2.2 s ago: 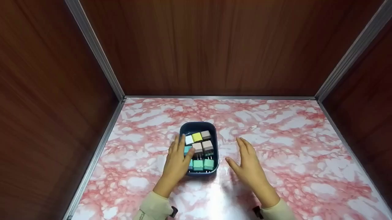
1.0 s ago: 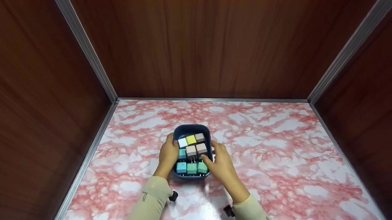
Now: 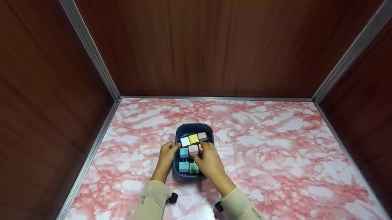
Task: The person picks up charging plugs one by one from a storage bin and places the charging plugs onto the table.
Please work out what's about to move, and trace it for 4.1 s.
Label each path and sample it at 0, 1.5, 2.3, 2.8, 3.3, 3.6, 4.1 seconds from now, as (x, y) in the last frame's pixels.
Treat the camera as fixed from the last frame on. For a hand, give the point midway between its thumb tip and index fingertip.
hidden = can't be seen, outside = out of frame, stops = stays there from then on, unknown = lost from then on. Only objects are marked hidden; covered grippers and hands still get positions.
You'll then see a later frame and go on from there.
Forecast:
pale pink charging plug: (194, 150) hidden hidden (189, 151) (194, 147) (200, 143) (208, 135)
right hand: (200, 146) (192, 149) (190, 152) (192, 149) (198, 144) (203, 141) (211, 133)

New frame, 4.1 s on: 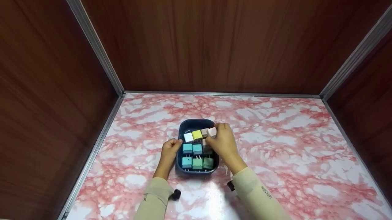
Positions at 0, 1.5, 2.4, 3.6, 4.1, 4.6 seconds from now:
pale pink charging plug: (212, 131) (225, 130) (223, 131) hidden (224, 134) (224, 134)
right hand: (215, 129) (228, 129) (227, 129) (214, 131) (207, 139) (206, 141)

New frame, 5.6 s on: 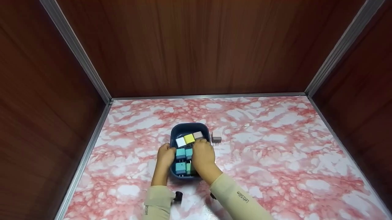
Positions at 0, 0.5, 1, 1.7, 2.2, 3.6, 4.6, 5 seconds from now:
pale pink charging plug: hidden (193, 147) (195, 145) (205, 143) (213, 142) (218, 147) stops
right hand: (202, 145) (201, 146) (200, 144) (208, 142) (216, 142) (222, 147) stops

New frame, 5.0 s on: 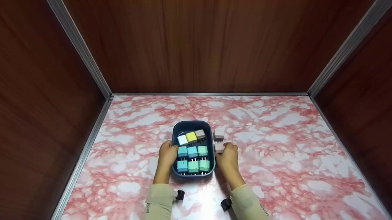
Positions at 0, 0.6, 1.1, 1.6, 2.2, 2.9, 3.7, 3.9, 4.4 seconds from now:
right hand: (222, 147) (222, 147) (225, 147) (227, 143) (225, 140) (219, 139) (207, 143) (204, 144) (198, 149)

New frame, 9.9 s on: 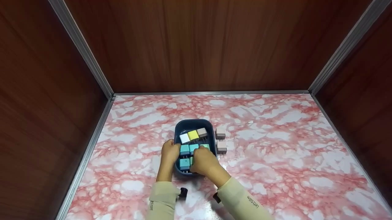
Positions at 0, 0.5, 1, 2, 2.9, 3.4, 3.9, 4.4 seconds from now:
mint green charging plug: (192, 161) (194, 159) (196, 157) (207, 154) (217, 154) (222, 154) (224, 156) (223, 158)
right hand: (197, 162) (199, 161) (202, 159) (209, 153) (220, 154) (223, 155) (226, 156) (226, 157)

